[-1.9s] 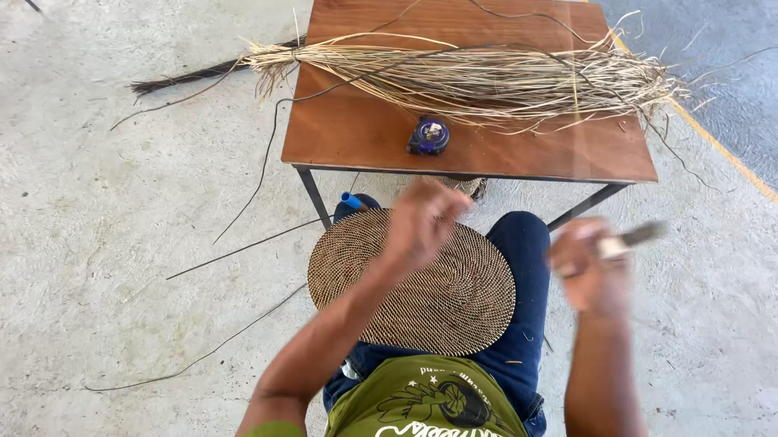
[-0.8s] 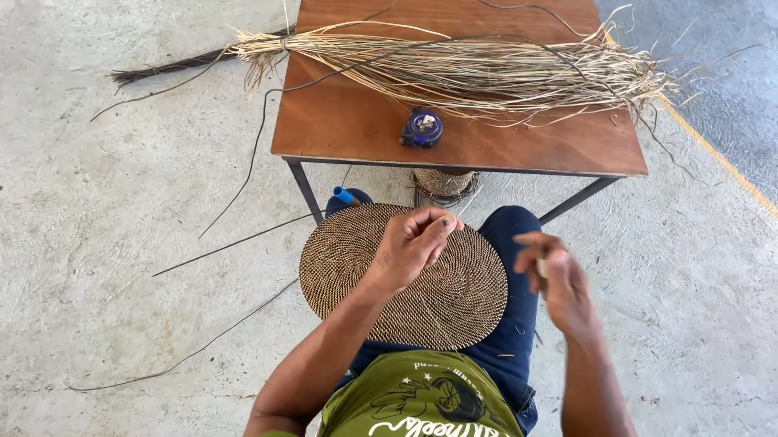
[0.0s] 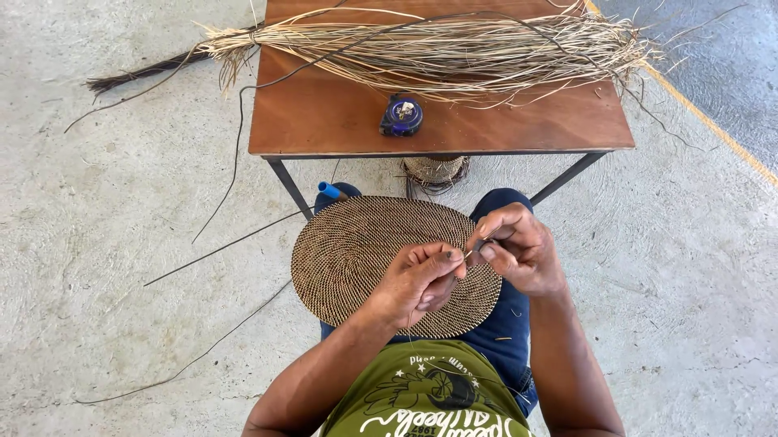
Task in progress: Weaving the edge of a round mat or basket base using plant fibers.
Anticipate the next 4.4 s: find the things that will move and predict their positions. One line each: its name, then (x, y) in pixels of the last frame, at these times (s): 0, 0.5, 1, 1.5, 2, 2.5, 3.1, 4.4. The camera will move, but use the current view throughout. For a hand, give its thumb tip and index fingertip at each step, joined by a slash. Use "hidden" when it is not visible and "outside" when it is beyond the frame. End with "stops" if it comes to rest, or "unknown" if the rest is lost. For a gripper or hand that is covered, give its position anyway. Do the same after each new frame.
knife with white-taped handle: (485, 246) (483, 249) (486, 245) (474, 255) (462, 269) (456, 261) (477, 249) (466, 258)
thin pale fiber strand: (466, 255) (465, 256) (459, 257) (448, 250) (441, 267) (442, 263) (449, 268) (432, 255)
left hand: (451, 252)/(457, 274) (449, 253)/(456, 276) (444, 257)/(451, 277) (432, 254)/(439, 272) (437, 269)/(435, 278) (435, 263)/(440, 278) (435, 273)/(440, 290) (422, 263)/(420, 272)
right hand: (483, 246)/(486, 228) (482, 250)/(482, 234) (486, 245)/(487, 230) (476, 252)/(468, 226) (463, 261)/(453, 254) (458, 263)/(453, 238) (474, 255)/(474, 243) (460, 250)/(444, 242)

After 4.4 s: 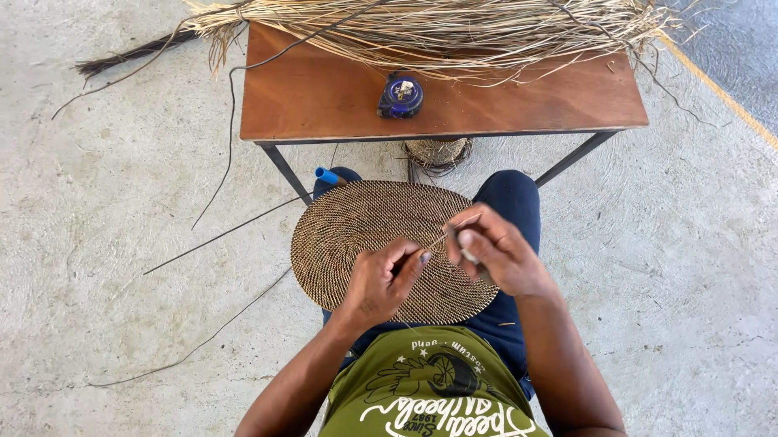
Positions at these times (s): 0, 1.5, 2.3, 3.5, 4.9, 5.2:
oval woven mat: (397, 252) (397, 252) (399, 251) (419, 214) stops
knife with white-taped handle: (467, 249) (492, 89) stops
blue-handled awl: (332, 177) (332, 177) (318, 187) (437, 273) (495, 217) (493, 216)
thin pale fiber strand: (433, 245) (426, 254) (610, 305) (590, 289) (619, 261) (614, 276)
left hand: (422, 254)/(420, 262) (408, 257)/(402, 270) (328, 185)/(328, 184) (431, 228)/(435, 202) (427, 230)/(433, 217) (427, 228)/(435, 216)
right hand: (461, 240)/(445, 233) (439, 252)/(438, 249) (541, 224)/(536, 221) (443, 245)/(435, 241) (453, 203)/(451, 200) (448, 206)/(448, 205)

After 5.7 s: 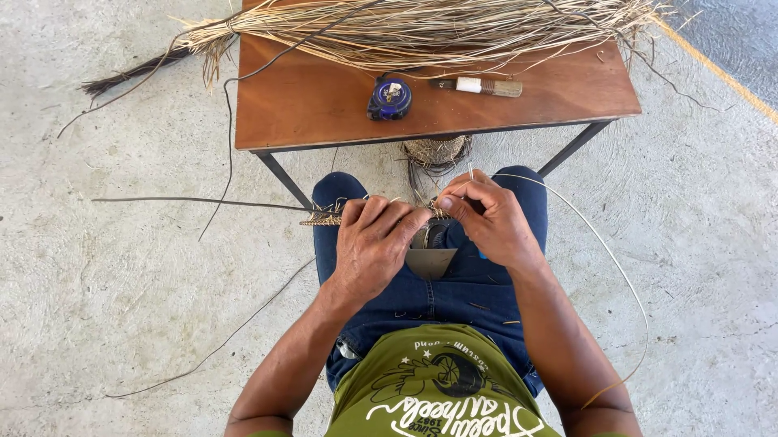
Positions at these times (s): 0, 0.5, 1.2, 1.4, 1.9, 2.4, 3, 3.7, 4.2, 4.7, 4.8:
oval woven mat: (407, 215) (408, 213) (402, 201) (400, 202) (398, 200) (400, 202) stops
blue-handled awl: (478, 211) (482, 208) (536, 241) (565, 258) (639, 303) (651, 313) (666, 325) (470, 223) (471, 217) (467, 189) (464, 189)
thin pale fiber strand: (608, 251) (595, 230) (442, 173) (442, 169) (543, 262) (509, 295) (468, 333) (508, 305) (513, 305) (508, 265) (509, 286)
left hand: (417, 226)/(428, 211) (418, 225)/(429, 210) (413, 191)/(423, 177) (411, 195)/(423, 175) (412, 190)/(423, 175) (412, 191)/(425, 177) (412, 200)/(424, 183) (410, 207)/(420, 192) stops
right hand: (440, 202)/(441, 204) (447, 198)/(440, 202) (454, 204)/(460, 192) (424, 196)/(432, 184) (652, 339)/(683, 334) unknown

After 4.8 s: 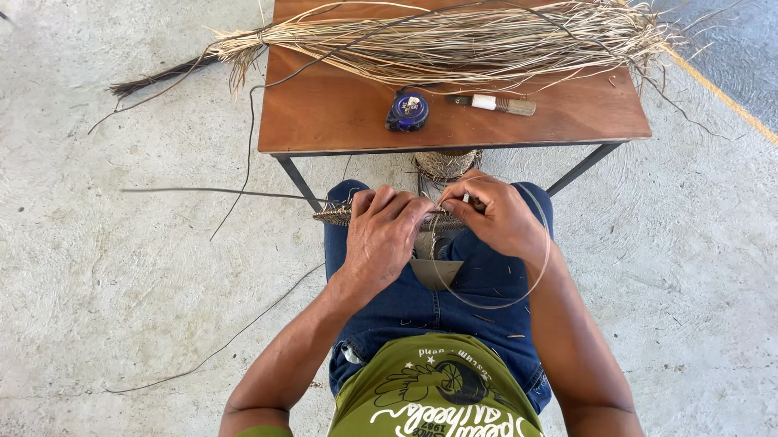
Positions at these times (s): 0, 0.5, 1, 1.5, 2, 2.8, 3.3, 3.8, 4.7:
blue-handled awl: (474, 203) (476, 208) (501, 216) (486, 209) (471, 202) (485, 172) (557, 232) (713, 362) (479, 223)
thin pale fiber strand: (517, 301) (513, 308) (485, 134) (471, 138) (498, 120) (446, 101) (440, 117) (597, 288) (502, 276)
left hand: (424, 218)/(430, 202) (427, 217)/(432, 204) (428, 191)/(433, 181) (424, 181)/(428, 173) (426, 182)/(431, 170) (425, 189)/(448, 173) (424, 181)/(442, 166) (420, 176)/(439, 163) (423, 191)/(428, 173)
right hand: (448, 205)/(444, 194) (450, 206)/(443, 199) (475, 194)/(479, 184) (429, 210)/(436, 199) (446, 186)/(453, 177) (450, 168)/(453, 162) (456, 213)/(453, 212) (613, 305)/(607, 308) (457, 171)/(452, 166)

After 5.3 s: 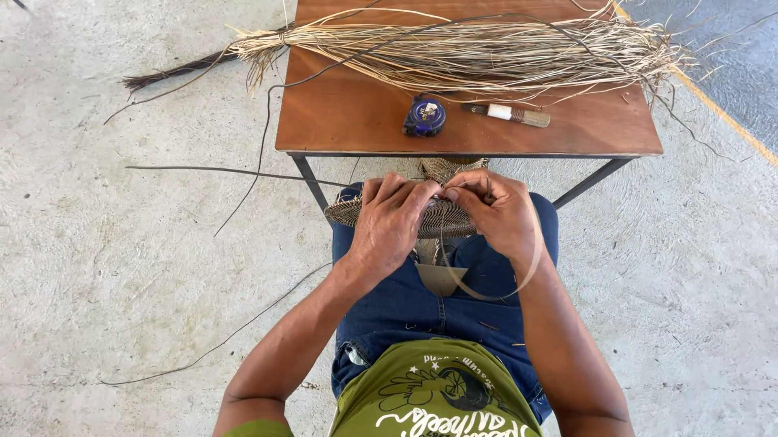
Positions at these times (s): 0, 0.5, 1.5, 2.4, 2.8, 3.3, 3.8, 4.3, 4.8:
blue-handled awl: (489, 200) (487, 195) hidden (486, 205) (488, 229) (490, 269) (772, 385) (494, 239) (491, 239)
thin pale fiber strand: (508, 295) (513, 277) (512, 119) (470, 103) (466, 127) (461, 169) (623, 290) (497, 282) (512, 274)
left hand: (429, 204)/(438, 187) (432, 205)/(436, 190) (434, 204)/(446, 182) (435, 181)/(456, 168) (444, 195)/(461, 177) (444, 190)/(462, 177) (444, 186)/(455, 171) (436, 202)/(443, 185) (438, 206)/(443, 191)
right hand: (452, 193)/(449, 187) (450, 191)/(444, 190) (458, 201)/(460, 196) (466, 181)/(474, 172) (451, 198)/(456, 188) (501, 247)/(498, 240) outside (484, 183)/(478, 176) (463, 185)/(465, 183)

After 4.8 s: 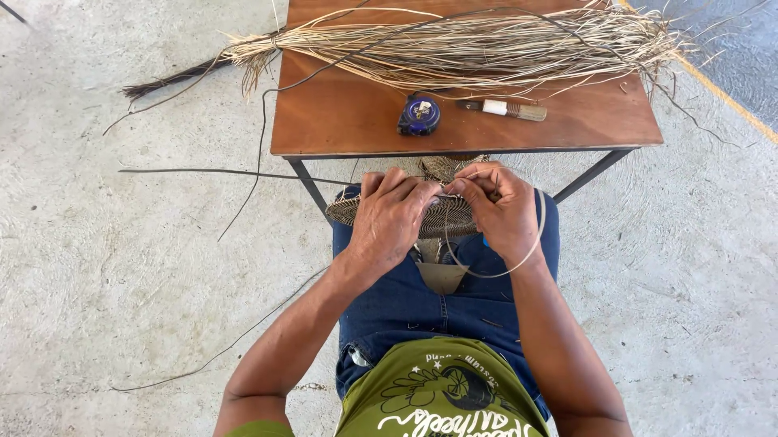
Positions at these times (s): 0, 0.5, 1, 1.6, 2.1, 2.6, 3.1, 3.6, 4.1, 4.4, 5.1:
oval woven mat: (423, 215) (424, 217) (427, 225) (426, 224) (426, 218) (426, 211) (429, 208) (430, 199) (427, 202) stops
blue-handled awl: (489, 235) hidden hidden (493, 233) (490, 224) (501, 205) (511, 186) (520, 181) (513, 212) (507, 240) (549, 253)
thin pale fiber strand: (511, 271) (505, 266) (509, 294) (544, 247) (546, 227) (558, 189) (554, 97) (502, 104) (490, 128) (474, 157) (464, 295)
left hand: (434, 204)/(438, 189) (433, 208)/(437, 195) (432, 232)/(420, 217) (431, 224)/(422, 211) (438, 208)/(409, 205) (437, 198)/(445, 183) (449, 187)/(463, 177) (452, 177)/(477, 169) (454, 172)/(479, 160) (452, 173)/(476, 164) (456, 182)/(456, 174)
right hand: (459, 182)/(461, 179) (450, 197)/(448, 198) (453, 232)/(460, 223) (457, 219)/(464, 213) (458, 208)/(466, 204) (452, 212)/(465, 198) (480, 173)/(484, 170) (490, 164)/(498, 161) (486, 186)/(487, 184) (497, 216)/(496, 211) (584, 197)/(579, 179)

